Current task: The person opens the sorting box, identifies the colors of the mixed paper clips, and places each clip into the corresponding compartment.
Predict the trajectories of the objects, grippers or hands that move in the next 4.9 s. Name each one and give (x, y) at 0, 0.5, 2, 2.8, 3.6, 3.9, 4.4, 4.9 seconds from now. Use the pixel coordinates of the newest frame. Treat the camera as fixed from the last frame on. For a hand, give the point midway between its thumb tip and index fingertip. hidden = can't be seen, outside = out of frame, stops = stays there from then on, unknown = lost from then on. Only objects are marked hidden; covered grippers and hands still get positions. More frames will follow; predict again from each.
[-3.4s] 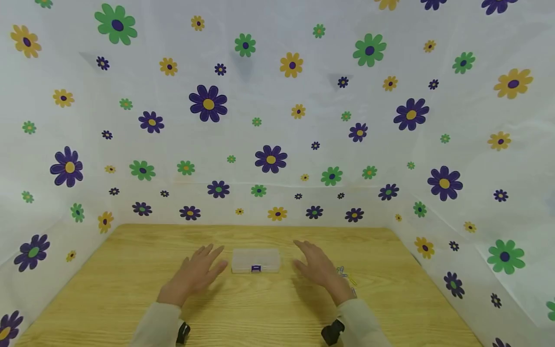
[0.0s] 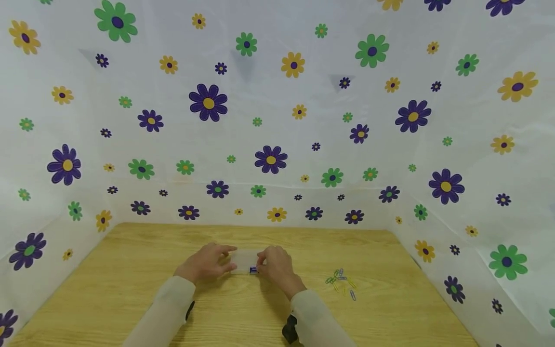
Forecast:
right hand: (260, 265) (261, 263) (258, 263) (264, 252) (267, 236) stops

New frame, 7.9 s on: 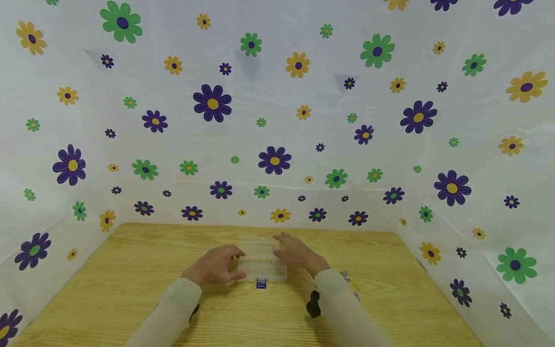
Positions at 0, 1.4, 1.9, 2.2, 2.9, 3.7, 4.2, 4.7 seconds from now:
green paper clip: (335, 282) (335, 282) (332, 282) (333, 283) (327, 280) (294, 266) (281, 264) (273, 264)
right hand: (277, 242) (318, 267) (327, 276) (330, 278) (328, 273) (295, 262) (283, 261) (275, 261)

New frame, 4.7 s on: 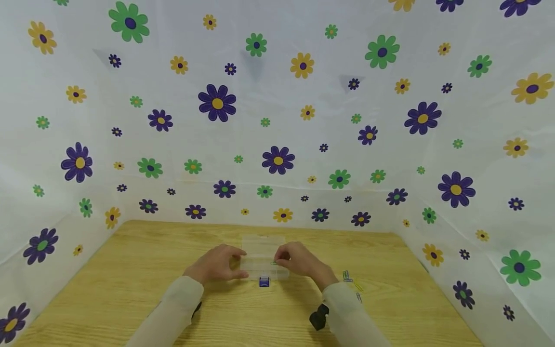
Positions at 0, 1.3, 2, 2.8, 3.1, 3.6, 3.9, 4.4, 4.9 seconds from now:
green paper clip: (276, 263) (264, 266) (260, 267) (258, 269) (256, 275) stops
right hand: (277, 260) (268, 263) (265, 264) (261, 265) (263, 264) (287, 260) (302, 263) (322, 274) (338, 280)

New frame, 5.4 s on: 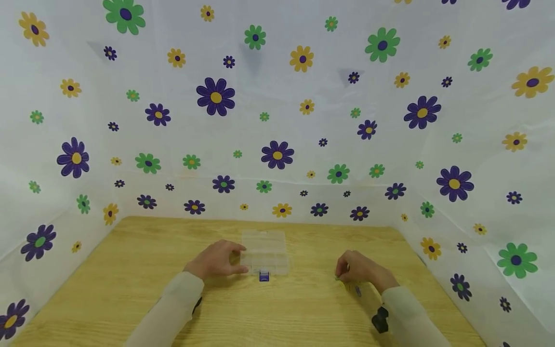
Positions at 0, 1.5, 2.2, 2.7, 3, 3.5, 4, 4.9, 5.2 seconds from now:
green paper clip: (337, 280) (317, 266) (288, 256) (274, 257) (267, 260) (260, 262) (259, 267) stops
right hand: (339, 275) (319, 263) (291, 253) (277, 255) (269, 256) (263, 259) (262, 259) (305, 252) (325, 254)

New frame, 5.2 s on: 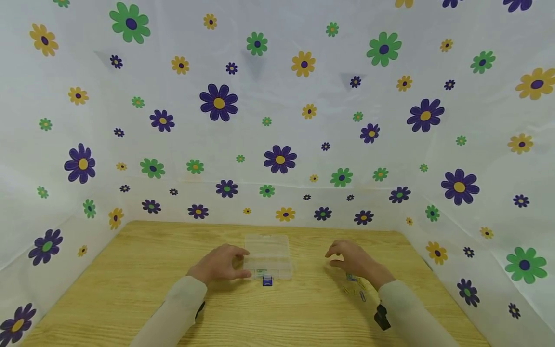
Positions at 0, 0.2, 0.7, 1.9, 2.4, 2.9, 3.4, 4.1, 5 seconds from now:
green paper clip: (349, 275) (349, 275) (348, 274) (338, 267) (318, 261) (300, 259) (283, 260) (265, 268) (262, 273)
right hand: (328, 258) (338, 262) (346, 268) (337, 264) (319, 259) (303, 257) (284, 258) (267, 262) (297, 255)

